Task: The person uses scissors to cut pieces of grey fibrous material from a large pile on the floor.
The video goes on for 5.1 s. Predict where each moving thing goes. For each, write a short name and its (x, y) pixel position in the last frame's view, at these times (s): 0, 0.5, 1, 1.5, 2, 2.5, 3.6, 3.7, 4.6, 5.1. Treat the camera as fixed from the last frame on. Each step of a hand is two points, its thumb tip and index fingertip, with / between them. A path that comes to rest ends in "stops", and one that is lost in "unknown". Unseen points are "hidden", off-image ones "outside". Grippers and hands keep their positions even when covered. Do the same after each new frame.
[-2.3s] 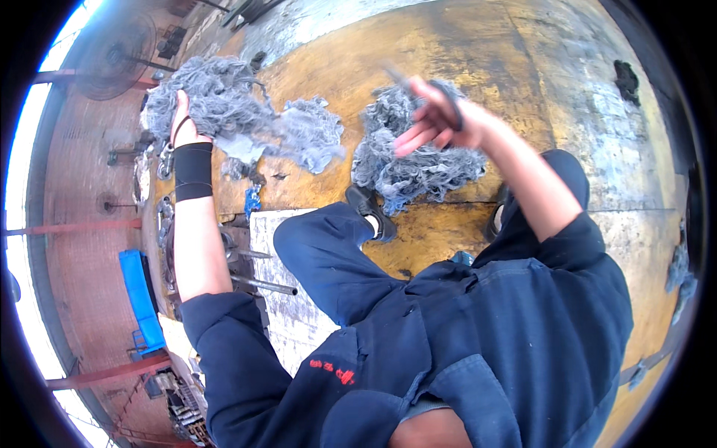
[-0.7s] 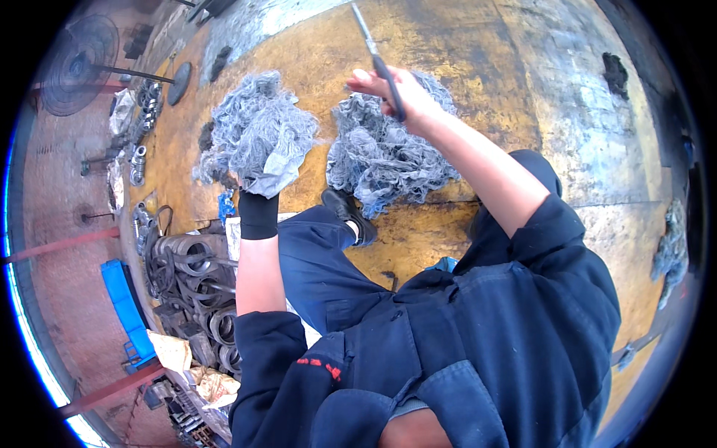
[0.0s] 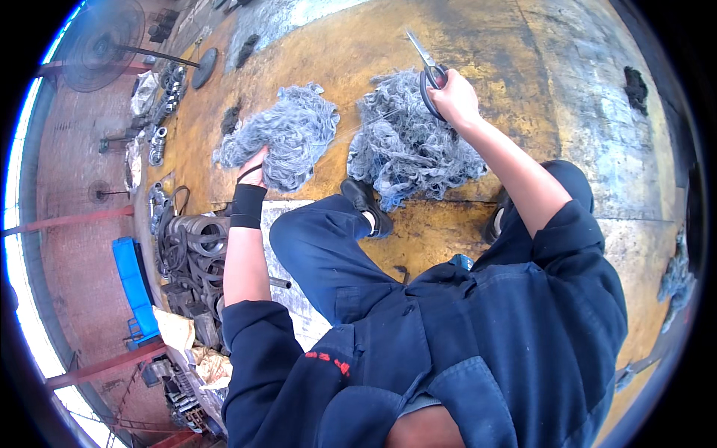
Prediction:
black-handled scissors: (429, 69) (416, 101) (463, 82) (444, 74) (474, 60) (500, 69) (410, 84) (404, 87) (561, 57) (579, 75)
clump of grey fibres: (269, 146) (254, 145) (222, 222) (233, 117) hidden hidden hidden hidden hidden hidden
long hank of grey fibres: hidden hidden hidden hidden hidden hidden (371, 40) (377, 38) (497, 101) (507, 94)
left hand: (266, 142)/(273, 134) (245, 140)/(241, 129) (214, 216)/(217, 219) (210, 138)/(211, 147) (402, 168)/(395, 162) (389, 192)/(377, 186) outside outside (405, 144)/(400, 125) (440, 140)/(437, 132)
right hand: (430, 91)/(441, 87) (439, 112)/(437, 102) (469, 101)/(479, 94) (445, 93)/(462, 87) (486, 60)/(496, 63) (480, 30)/(483, 50) (403, 117)/(416, 96) (401, 110)/(412, 95) (528, 46)/(529, 36) (550, 40)/(548, 29)

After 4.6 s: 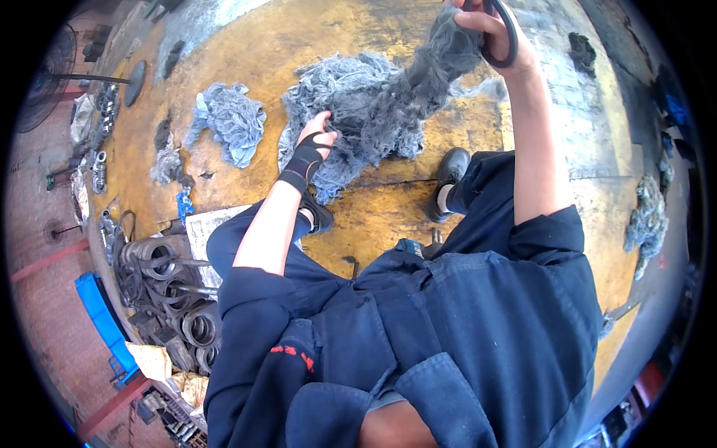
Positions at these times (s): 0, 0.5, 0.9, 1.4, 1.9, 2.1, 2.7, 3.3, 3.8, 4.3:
black-handled scissors: (496, 25) (520, 42) (531, 32) (530, 48) (529, 51) (518, 40) (483, 10) outside (497, 4) outside
long hank of grey fibres: (426, 78) (438, 69) (399, 46) (442, 64) (451, 62) (430, 57) (301, 45) (303, 5) (350, 28) (372, 65)
left hand: (334, 133)/(328, 115) (370, 125)/(368, 117) (188, 115)/(193, 110) (274, 94)/(291, 98) (399, 127)/(393, 120) (324, 105)/(325, 102) (80, 54)/(74, 46) (107, 92)/(108, 86) (185, 106)/(183, 97) (272, 141)/(261, 127)
right hand: (456, 15)/(458, 4) (483, 8)/outside outside outside outside outside outside outside outside outside

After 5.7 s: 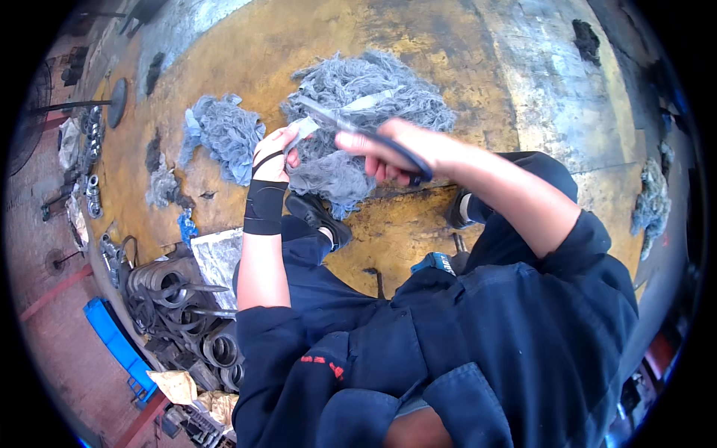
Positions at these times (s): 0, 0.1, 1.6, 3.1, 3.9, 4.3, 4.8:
black-handled scissors: (364, 134) (358, 142) (348, 153) (369, 91) (321, 141) (333, 119) (363, 97)
long hank of grey fibres: (327, 166) (323, 165) (316, 167) (318, 163) (238, 207) (313, 159) (268, 207)
left hand: (295, 130)/(302, 131) (293, 128)/(299, 130) (301, 133)/(301, 128) (251, 126)/(271, 124) (27, 296)/(52, 289) (302, 200)/(247, 146) (282, 191)/(298, 185)
right hand: (345, 129)/(383, 160) (338, 151)/(376, 187) (329, 146)/(358, 186) (327, 115)/(348, 125) (336, 178)/(327, 143) (338, 184)/(330, 150) (350, 156)/(358, 119)

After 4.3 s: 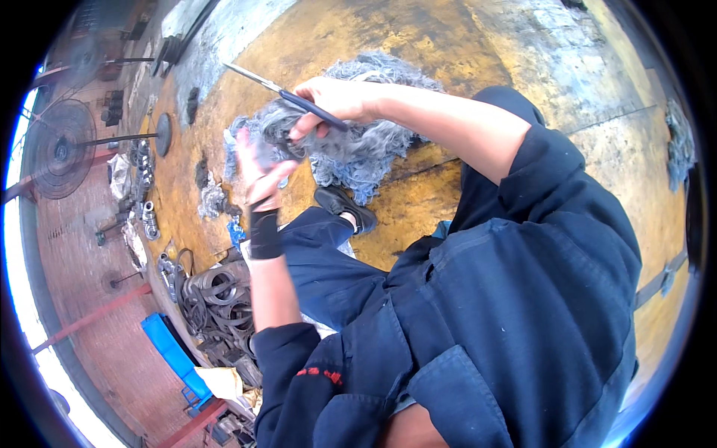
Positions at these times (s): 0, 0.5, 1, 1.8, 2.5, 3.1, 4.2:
black-handled scissors: (288, 96) (313, 79) (322, 121) (360, 71) (412, 25) (364, 32) (359, 52)
long hank of grey fibres: (289, 129) (264, 168) (229, 198) (230, 192) (199, 321) (194, 238) hidden
grey fibre bundle with cloth strip: hidden hidden hidden hidden (366, 100) (366, 100) (378, 124)
left hand: (290, 163)/(250, 131) (272, 155)/(285, 151) (197, 193)/(209, 181) (182, 200)/(187, 200) (167, 329)/(166, 322) (187, 244)/(175, 248) (381, 132)/(382, 133)
right hand: (296, 136)/(297, 119) (308, 119)/(320, 96) (325, 133)/(331, 126) (358, 85)/(362, 85) (411, 35)/(424, 36) (359, 46)/(377, 46) (372, 64)/(382, 59)

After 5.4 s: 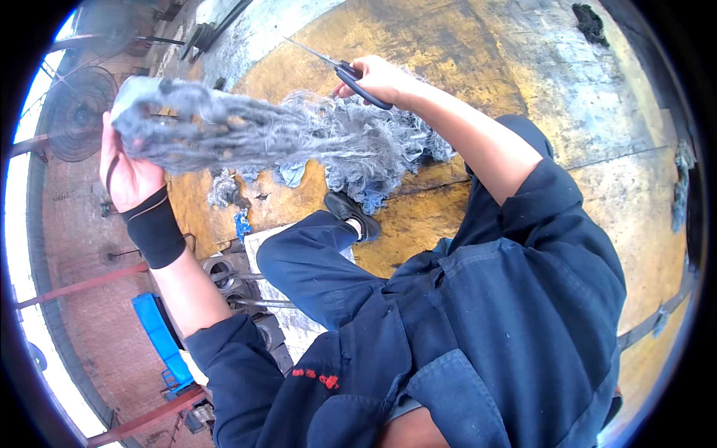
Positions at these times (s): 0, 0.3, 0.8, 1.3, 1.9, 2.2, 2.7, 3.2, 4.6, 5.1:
black-handled scissors: (344, 72) (351, 57) (351, 53) (450, 25) (485, 20) (487, 20) (465, 20) (414, 19) (336, 131) (337, 134)
grey fibre bundle with cloth strip: (218, 129) (292, 118) (364, 119) (419, 68) (442, 69) (432, 73) (388, 70) (361, 81) (331, 117) (334, 122)
left hand: (112, 118)/(130, 96) (215, 86)/(232, 80) (340, 64)/(354, 61) (399, 105)/(391, 79) (415, 120)/(413, 114) (397, 116)/(394, 112) (323, 122)/(324, 118) (298, 125)/(301, 126) (314, 127)/(322, 117) (316, 129)/(322, 127)
right hand: (344, 92)/(349, 84) (333, 79)/(349, 73) (352, 81)/(361, 56) (411, 23)/(417, 16) outside outside outside (397, 8)/(411, 5) (322, 131)/(350, 156) (324, 136)/(355, 157)

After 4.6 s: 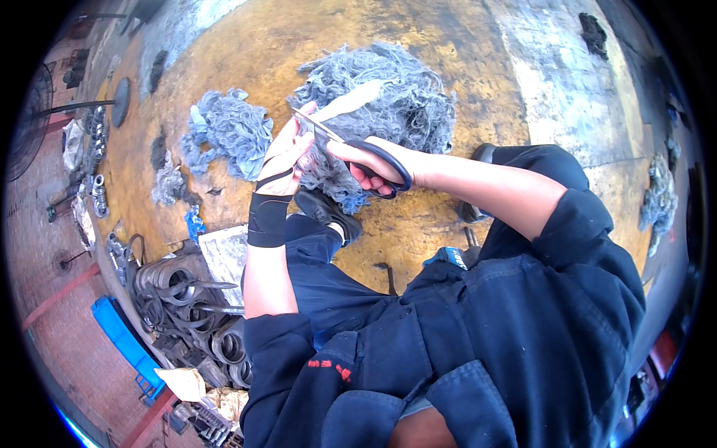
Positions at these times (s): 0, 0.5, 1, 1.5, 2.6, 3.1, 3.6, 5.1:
black-handled scissors: (350, 146) (352, 149) (372, 94) (447, 34) hidden (624, 89) (366, 185) (385, 133)
grey fibre bundle with cloth strip: (342, 123) (342, 128) (352, 143) (402, 84) (617, 141) (383, 142) (406, 235) (260, 173)
left hand: (311, 133)/(316, 114) (309, 133)/(316, 129) (326, 137)/(333, 137) (289, 122)/(295, 112) (395, 159)/(295, 93) (338, 159)/(353, 147) (366, 190)/(367, 156) (241, 192)/(239, 159)
right hand: (332, 146)/(368, 179) (336, 153)/(375, 181) (373, 113)/(370, 99) (439, 47)/(452, 48) unknown

